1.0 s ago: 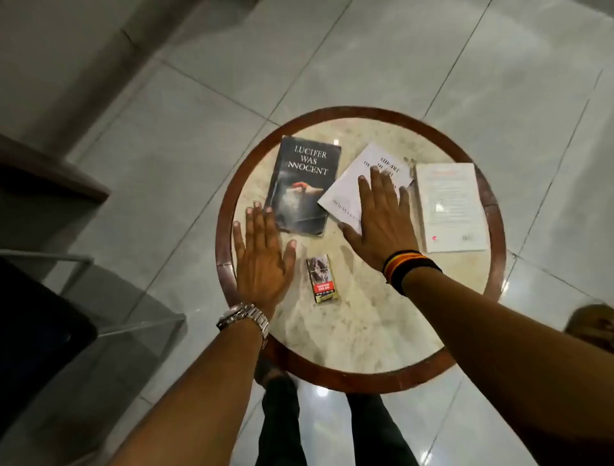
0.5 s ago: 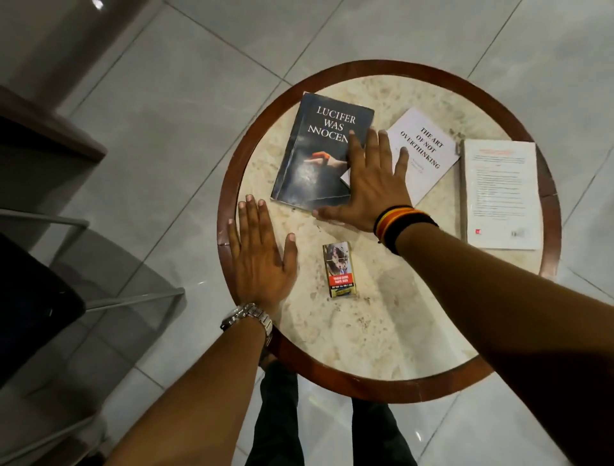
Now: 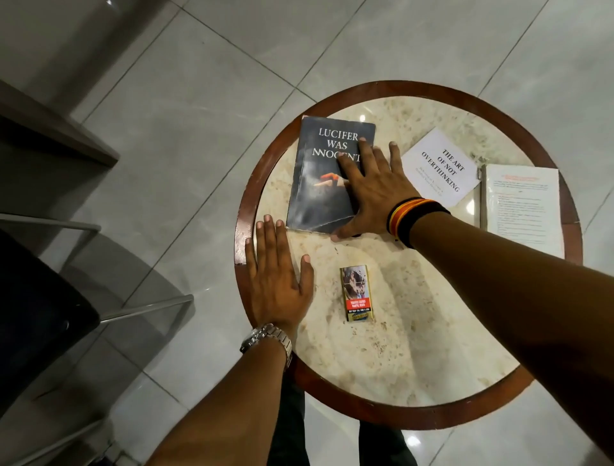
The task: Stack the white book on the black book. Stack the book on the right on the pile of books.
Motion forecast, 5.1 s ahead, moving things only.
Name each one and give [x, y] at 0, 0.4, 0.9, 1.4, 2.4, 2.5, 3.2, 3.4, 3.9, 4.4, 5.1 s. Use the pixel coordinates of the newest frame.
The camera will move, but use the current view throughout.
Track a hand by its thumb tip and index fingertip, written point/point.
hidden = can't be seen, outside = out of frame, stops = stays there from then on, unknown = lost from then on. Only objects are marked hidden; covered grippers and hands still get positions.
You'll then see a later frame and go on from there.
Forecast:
white book (The Art of Not Overthinking): [425, 179] [425, 179] [418, 178] [360, 131] [329, 176] [330, 176] [330, 176] [330, 176] [330, 176] hidden hidden
white book with red title (Don't Believe Everything You Think): [522, 213] [522, 213] [522, 213] [522, 213] [522, 213] [522, 213] [522, 223] [518, 222] [403, 140] [326, 172] [329, 176]
right hand: [333, 234]/[343, 152] [338, 215]/[385, 148] [380, 227]/[415, 170] [375, 186]/[367, 132] [339, 240]/[329, 198] [362, 218]/[374, 174] [500, 221]/[569, 223] [501, 218]/[555, 201] [406, 166]/[427, 121] [311, 179]/[333, 154] [350, 185]/[356, 184]

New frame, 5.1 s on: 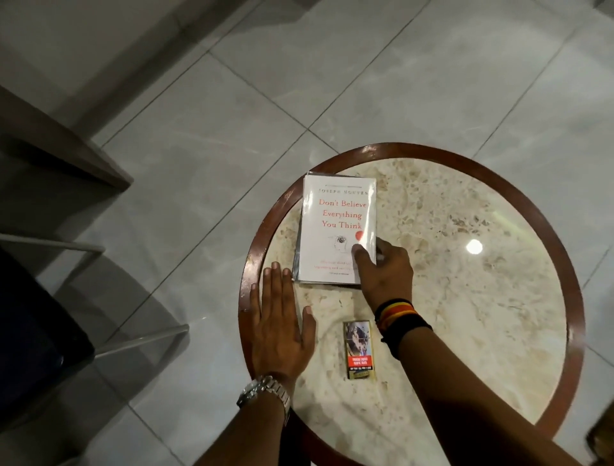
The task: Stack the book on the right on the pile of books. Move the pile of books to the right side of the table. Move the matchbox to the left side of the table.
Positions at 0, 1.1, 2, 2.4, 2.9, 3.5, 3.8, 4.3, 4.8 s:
black book (Lucifer Was Innocent): hidden [349, 190] [414, 211] [494, 248] [500, 252] stops
white book with red title (Don't Believe Everything You Think): [338, 230] [357, 214] [414, 226] [494, 256] [499, 259] [510, 262] [511, 263] [505, 259] [505, 259]
small matchbox with red label: [359, 349] [359, 349] [359, 349] [359, 349] [359, 349] [359, 349] [359, 349] [359, 349] [335, 280]
left hand: [306, 305]/[281, 269] [360, 216]/[320, 188] [417, 212]/[381, 191] [500, 235]/[457, 229] [505, 241]/[461, 235] [338, 289]/[327, 275] [318, 311]/[304, 285] [299, 319]/[282, 284] [295, 318]/[281, 282]
right hand: [359, 242]/[363, 239] [375, 218]/[394, 194] [445, 222]/[446, 213] [523, 250]/[525, 255] [531, 252]/[526, 260] [497, 318]/[532, 262] [501, 319]/[532, 274] [372, 347]/[402, 315] [316, 293]/[355, 267]

